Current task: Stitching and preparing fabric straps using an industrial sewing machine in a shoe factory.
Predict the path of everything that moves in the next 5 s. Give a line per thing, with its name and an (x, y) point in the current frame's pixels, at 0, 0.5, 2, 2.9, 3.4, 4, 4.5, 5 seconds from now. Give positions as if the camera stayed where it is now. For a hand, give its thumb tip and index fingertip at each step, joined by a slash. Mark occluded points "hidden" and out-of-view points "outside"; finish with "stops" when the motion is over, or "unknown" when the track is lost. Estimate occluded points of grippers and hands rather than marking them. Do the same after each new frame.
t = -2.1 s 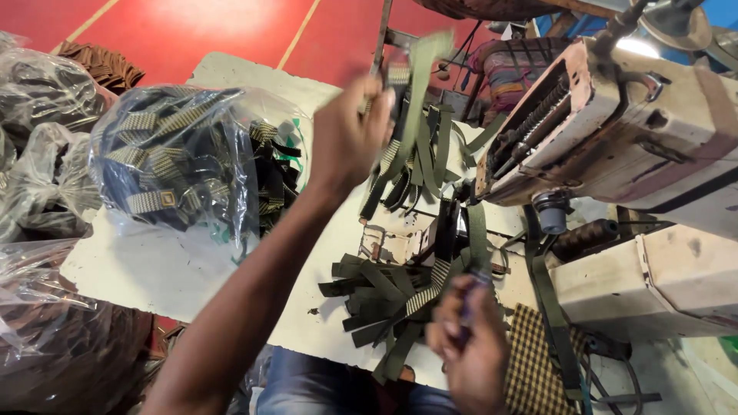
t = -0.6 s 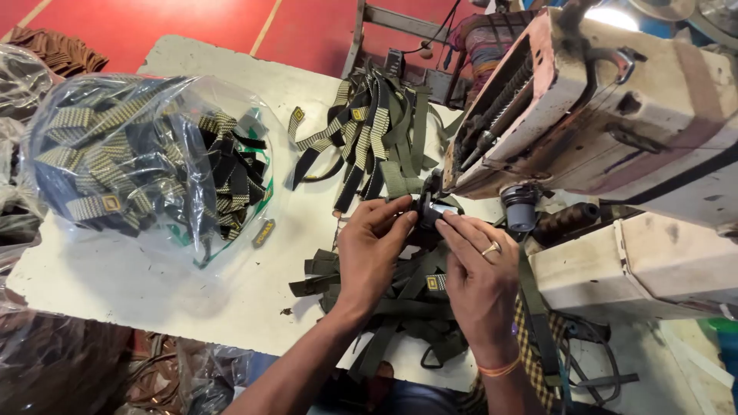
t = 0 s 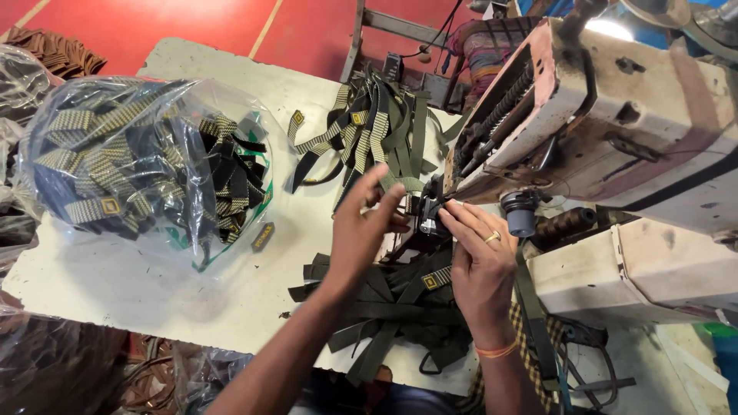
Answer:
joined green and striped strap: (429, 217) (431, 216) (422, 203) (415, 211) (419, 212) (410, 166) (373, 215) (373, 215)
left hand: (404, 192)/(387, 168) (410, 234)/(410, 209) (420, 193)/(431, 176) (399, 209)/(404, 189) (413, 208)/(425, 194) (403, 139)/(407, 135) (288, 250)/(285, 234) (260, 225)/(256, 221)
right hand: (456, 226)/(433, 211) (445, 200)/(441, 200) (453, 164)/(460, 159) unknown

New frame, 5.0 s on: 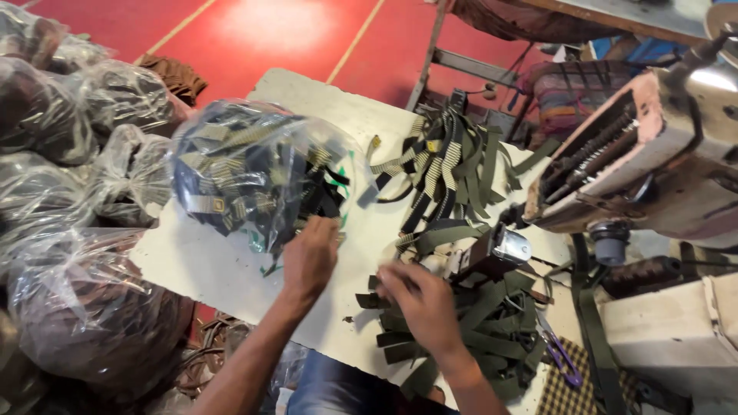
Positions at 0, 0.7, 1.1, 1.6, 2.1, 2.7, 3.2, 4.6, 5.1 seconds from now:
purple thread snips: (558, 352) (558, 352) (558, 352) (558, 352) (558, 352) (558, 352) (558, 336) (581, 353) (581, 353)
black and yellow striped strap: hidden (326, 170) (337, 183) (457, 256) (479, 317) (450, 387) (424, 395) (439, 354) (472, 370)
olive green strap with buckle: hidden hidden hidden hidden hidden hidden hidden outside (468, 396)
left hand: (334, 232)/(332, 228) (318, 190)/(316, 168) (318, 190)/(326, 165) (314, 168)/(310, 166) (425, 389)/(452, 325) (443, 411)/(453, 348) (440, 414)/(446, 389) (442, 354)/(441, 348) (468, 366)/(473, 363)
right hand: (385, 279)/(379, 270) (326, 184)/(333, 170) (354, 169)/(338, 169) (510, 238)/(490, 255) (521, 315)/(501, 310) (464, 382)/(457, 373) (540, 357)/(560, 335) outside/(576, 414) (501, 399)/(492, 370)

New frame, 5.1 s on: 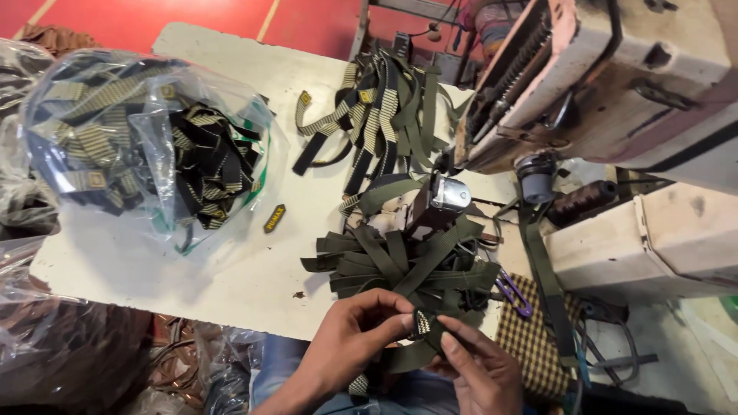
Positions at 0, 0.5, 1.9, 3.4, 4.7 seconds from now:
black and yellow striped strap: (417, 325) (430, 341) (423, 352) (426, 335) (361, 212)
olive green strap with buckle: (415, 352) (418, 365) (417, 375) (426, 363) (428, 212)
left hand: (407, 324)/(413, 320) (418, 344)/(423, 331) (412, 356)/(418, 354) (414, 339)/(418, 335) (426, 186)/(421, 196)
right hand: (451, 348)/(442, 322) (442, 352)/(435, 319) (431, 360)/(421, 346) (432, 351)/(425, 333) (455, 200)/(459, 181)

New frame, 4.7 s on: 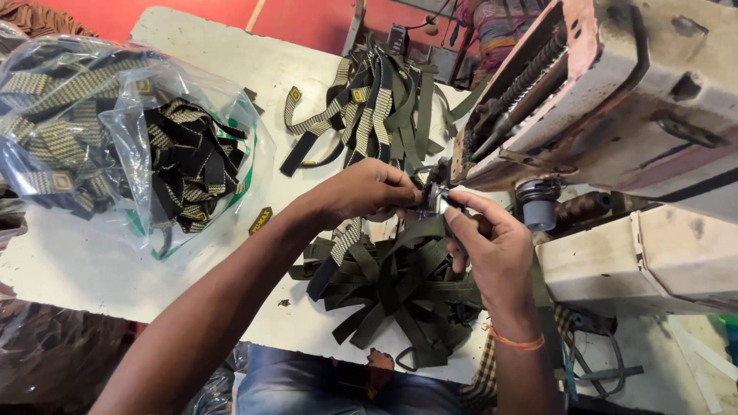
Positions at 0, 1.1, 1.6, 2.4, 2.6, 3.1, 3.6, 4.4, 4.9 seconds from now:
purple thread snips: hidden hidden (499, 306) (415, 283) (407, 230) (399, 237) (525, 301) (517, 321) (512, 333)
joined green and striped strap: (381, 202) (381, 202) (381, 202) (396, 177) (395, 169) (365, 159) (420, 26) (366, 103) (366, 103)
black and yellow striped strap: (348, 240) (393, 302) (398, 297) (348, 348) (348, 348) (348, 348) (348, 348) (462, 283) (491, 248)
olive green strap with buckle: (421, 231) (444, 232) (447, 239) (447, 241) (447, 241) (447, 241) (447, 241) (457, 213) (414, 188)
left hand: (418, 199)/(414, 209) (413, 232)/(417, 211) (420, 224)/(423, 204) (379, 193)/(380, 176) (376, 196)/(376, 181) (348, 182)/(347, 167) (404, 79)/(402, 22) (419, 186)/(437, 168) (418, 215)/(421, 198)
right hand: (449, 216)/(453, 195) (461, 194)/(470, 187) (493, 325)/(508, 307) (435, 277)/(396, 288) (419, 224)/(394, 241) (417, 214)/(390, 233) (529, 315)/(497, 313) (468, 293)/(452, 260) (507, 249)/(503, 232)

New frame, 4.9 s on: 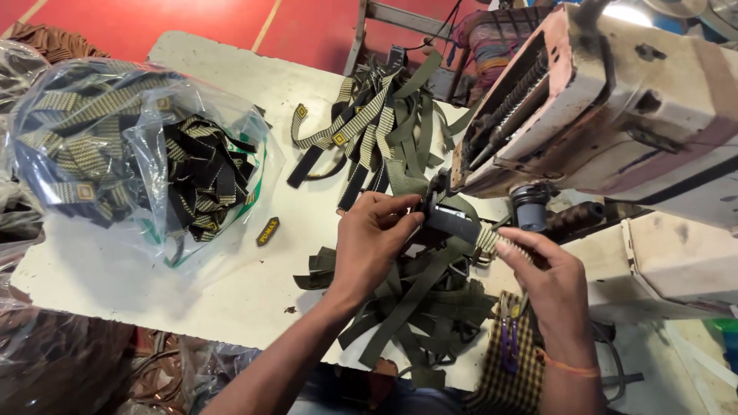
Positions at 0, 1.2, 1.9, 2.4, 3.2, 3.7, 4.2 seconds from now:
black and yellow striped strap: (484, 239) (431, 215) (437, 216) (438, 199) (423, 200) (442, 199) (433, 181)
olive green strap with buckle: (415, 190) (400, 209) (402, 208) (417, 229) (447, 227) (465, 225) (464, 205)
left hand: (419, 218)/(421, 202) (415, 241)/(413, 204) (421, 237)/(414, 199) (398, 188)/(414, 164) (412, 215)/(424, 200) (422, 221)/(433, 188) (414, 191)/(424, 160)
right hand: (502, 250)/(499, 235) (448, 203)/(445, 195) (439, 195)/(440, 192) (441, 178)/(446, 168) (674, 246)/(691, 230) unknown

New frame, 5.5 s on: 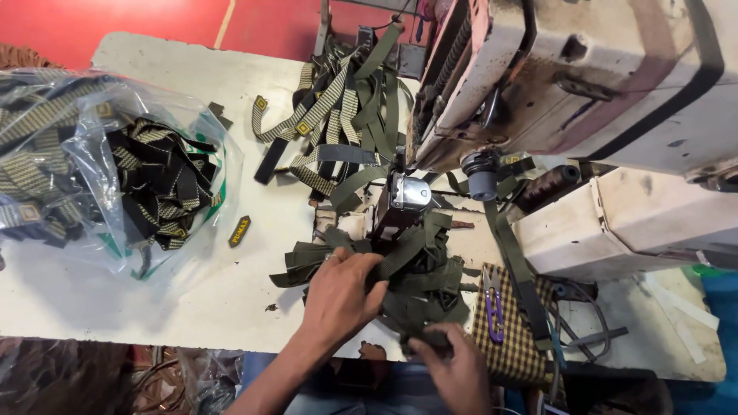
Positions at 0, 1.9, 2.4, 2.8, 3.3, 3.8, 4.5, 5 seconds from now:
olive green strap with buckle: (429, 341) hidden hidden hidden (384, 303) (389, 329) (408, 306) hidden
left hand: (376, 283)/(377, 260) (400, 326)/(406, 306) (394, 278)/(379, 262) (376, 308)/(386, 267) (353, 349)/(374, 303) (330, 332)/(339, 308) (176, 199)/(152, 173) (185, 187)/(185, 166)

